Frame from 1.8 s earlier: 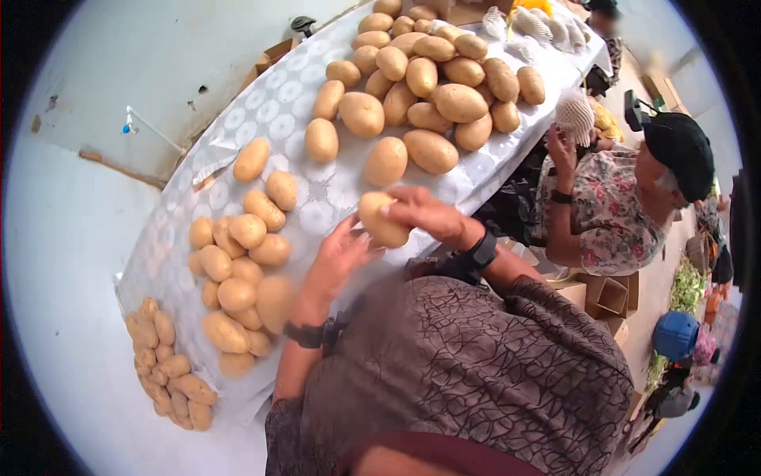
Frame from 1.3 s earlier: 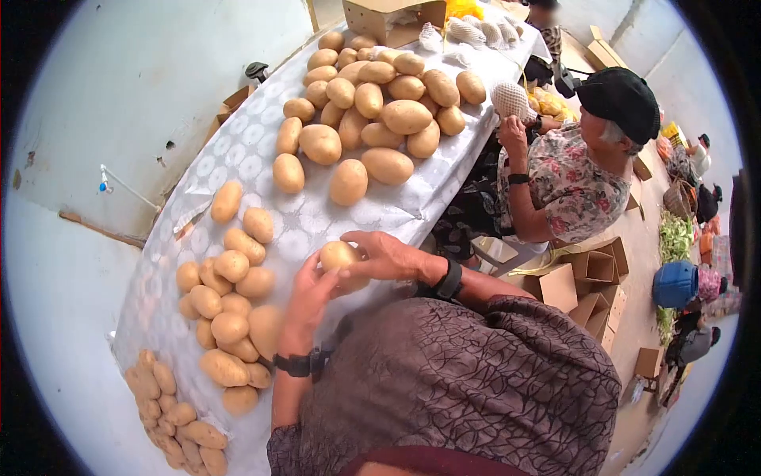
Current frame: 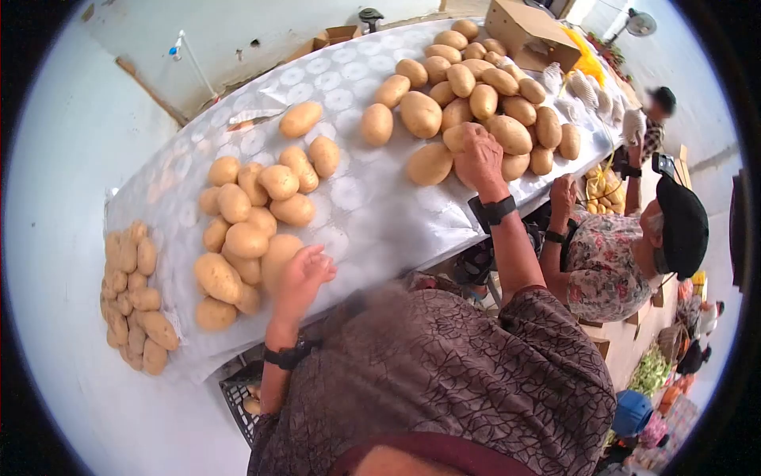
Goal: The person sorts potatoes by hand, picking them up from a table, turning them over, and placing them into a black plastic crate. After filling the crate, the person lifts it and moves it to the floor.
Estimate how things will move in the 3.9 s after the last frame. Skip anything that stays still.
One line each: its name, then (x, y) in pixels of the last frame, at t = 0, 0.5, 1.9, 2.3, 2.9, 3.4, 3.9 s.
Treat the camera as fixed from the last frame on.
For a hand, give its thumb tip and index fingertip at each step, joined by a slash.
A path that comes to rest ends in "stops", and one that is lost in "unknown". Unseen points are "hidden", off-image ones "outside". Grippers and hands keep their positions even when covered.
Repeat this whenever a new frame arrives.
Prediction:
long potato with a dark gash: (219, 277) (219, 277) (215, 288) (285, 255) (431, 207) (453, 187) (425, 212)
left hand: (325, 260)/(324, 249) (285, 292)/(285, 283) (206, 292)/(197, 280) (272, 268)/(266, 235) (421, 229)/(417, 186) (445, 215)/(448, 186) (348, 253)/(345, 228)
right hand: (457, 151)/(465, 127) (451, 147)/(468, 125) (378, 260)/(385, 248) (349, 258)/(346, 240) (433, 222)/(430, 211) (453, 207)/(461, 195) (453, 210)/(473, 192)

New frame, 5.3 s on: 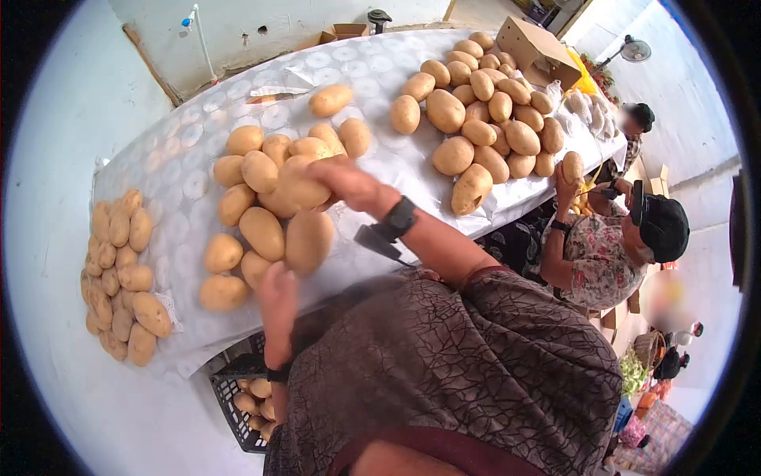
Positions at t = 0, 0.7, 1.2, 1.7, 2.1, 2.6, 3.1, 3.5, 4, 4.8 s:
smooth oval potato: (304, 184) (429, 128) (424, 137) (430, 135) stops
very large oval potato: (309, 240) (309, 240) (309, 240) (309, 240) (309, 240) (339, 221) (358, 219) (422, 164) (467, 87) (463, 82)
left hand: (290, 275)/(281, 264) (292, 273)/(283, 265) (295, 280)/(287, 273) (302, 272)/(288, 261) (309, 262)/(297, 252) (336, 248)/(318, 224) (340, 239)/(328, 217) (353, 235)/(355, 222) (339, 241)/(344, 232) (330, 260)/(332, 252)
right hand: (301, 173)/(298, 174) (434, 139)/(434, 120) (439, 140)/(427, 126) (399, 170)/(405, 142) (344, 236)/(347, 207) (344, 242)/(353, 210) (362, 218)/(366, 217) (445, 150)/(425, 156) (467, 90)/(484, 80) (425, 83)/(441, 68)

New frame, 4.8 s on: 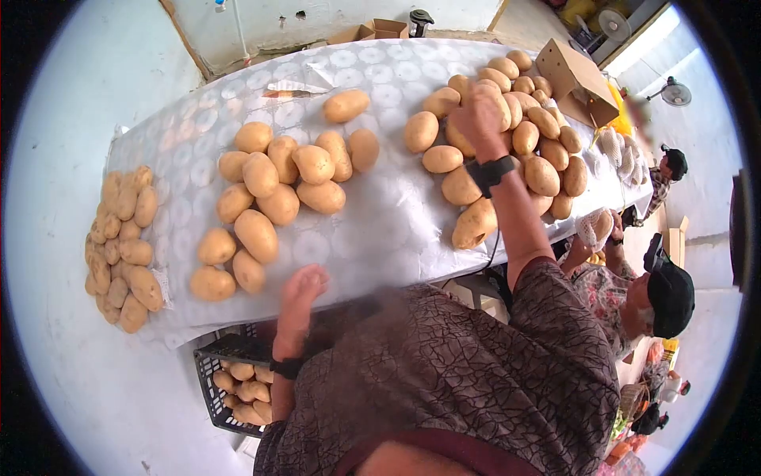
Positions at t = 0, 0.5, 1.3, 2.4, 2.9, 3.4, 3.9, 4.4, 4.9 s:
small oval potato: (363, 149) (360, 140) (406, 183) (450, 129) stops
oblong potato: (345, 106) (345, 106) (345, 106) (345, 106) (336, 107) (344, 100) (384, 163) (395, 162) (404, 95)
left hand: (314, 276)/(319, 267) (307, 292)/(308, 281) (358, 238)/(362, 214) (382, 249)/(387, 241) (353, 273)/(354, 263) (344, 282)/(348, 273) (366, 206)/(351, 177) (401, 172)/(394, 150) (415, 113)/(399, 81)
right hand: (445, 104)/(465, 89) (349, 155)/(366, 135) (425, 165)/(392, 173) (438, 143)/(449, 122) (358, 120)/(341, 96) (347, 114)/(353, 103) (401, 156)/(378, 160) (426, 178)/(421, 166) (470, 181)/(462, 178)

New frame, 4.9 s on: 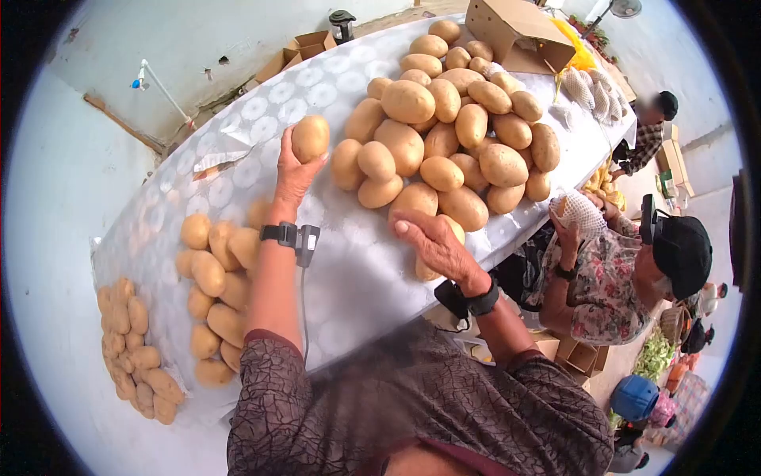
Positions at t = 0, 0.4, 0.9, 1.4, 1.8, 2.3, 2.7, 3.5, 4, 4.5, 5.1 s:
oblong potato: (310, 138) (328, 132) stops
lightly speckled oval potato: (245, 246) (245, 246) (245, 246) (245, 246) (246, 246) (247, 249) (323, 299) (371, 326) (322, 162) (364, 123) (360, 126)
left hand: (328, 155)/(300, 124) (333, 147)/(314, 115) (330, 155)/(309, 126) (286, 242)/(270, 214) (262, 259)/(252, 232) (222, 249)/(239, 233) (269, 294)/(318, 281) (371, 347)/(375, 300) (337, 183)/(319, 145) (358, 140)/(362, 107) (344, 259)/(335, 230)
right hand: (399, 227)/(395, 219) (408, 242)/(405, 234) (399, 248)/(396, 240) (362, 290)/(364, 281) (356, 326)/(363, 310) (382, 320)/(385, 302) (377, 328)/(376, 287) (391, 319)/(387, 300) (444, 292)/(433, 284) (472, 283)/(462, 278) (418, 303)/(413, 296)

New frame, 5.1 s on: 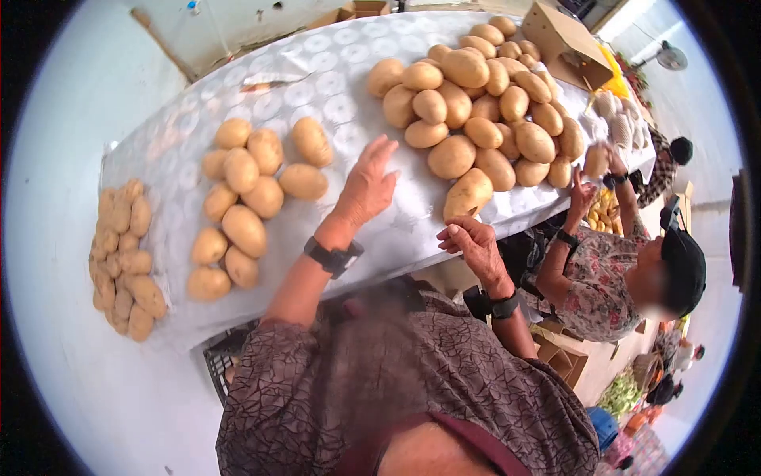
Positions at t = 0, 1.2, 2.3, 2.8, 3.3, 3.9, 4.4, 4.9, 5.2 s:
large oblong potato: (244, 230) (245, 223) (291, 231) (382, 234) (416, 224) (453, 189) (513, 99) (496, 102) (493, 106)
left hand: (392, 173)/(392, 143) (270, 223)/(230, 202) (252, 234)/(287, 198) (375, 233)/(376, 195) (417, 246)/(406, 199) (427, 230)/(426, 185) (362, 239)/(361, 222) (306, 264)/(295, 248) (262, 271)/(230, 263)
right hand: (452, 227)/(444, 224) (372, 240)/(371, 235) (364, 243)/(363, 200) (382, 252)/(383, 208) (435, 218)/(419, 208) (476, 199)/(461, 172) (506, 119)/(536, 102) (499, 118)/(508, 99) (476, 120)/(493, 105)

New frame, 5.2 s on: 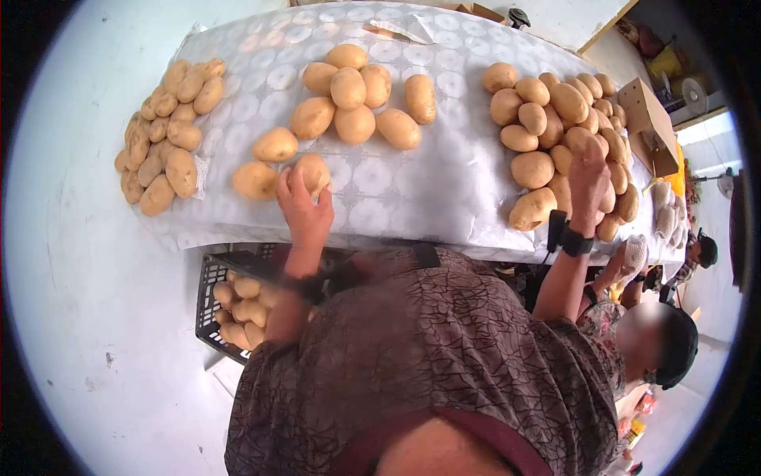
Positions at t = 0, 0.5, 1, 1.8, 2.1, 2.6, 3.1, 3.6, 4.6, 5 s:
egg-shaped potato: (312, 174) (322, 176) (410, 189) (511, 188) (561, 160) (556, 143) stops
rounded potato with small spots: (256, 181) (256, 181) (256, 181) (256, 181) (256, 181) (256, 181) (258, 180) (255, 179) (252, 188) (273, 204)
left hand: (326, 188)/(299, 165) (321, 168)/(315, 159) (392, 156)/(432, 175) (507, 189)/(511, 192) (467, 185)/(475, 182) (383, 185)/(389, 178) (276, 178)/(240, 169) (282, 181)/(245, 160) (270, 185)/(244, 170) (280, 204)/(260, 178)
right hand: (575, 143)/(590, 139) (485, 192)/(489, 185) (474, 207)/(481, 169) (525, 203)/(519, 181) (569, 164)/(557, 162) (547, 152)/(563, 153) (549, 162)/(560, 163) (483, 185)/(491, 182) (460, 205)/(466, 198) (446, 189)/(449, 188)

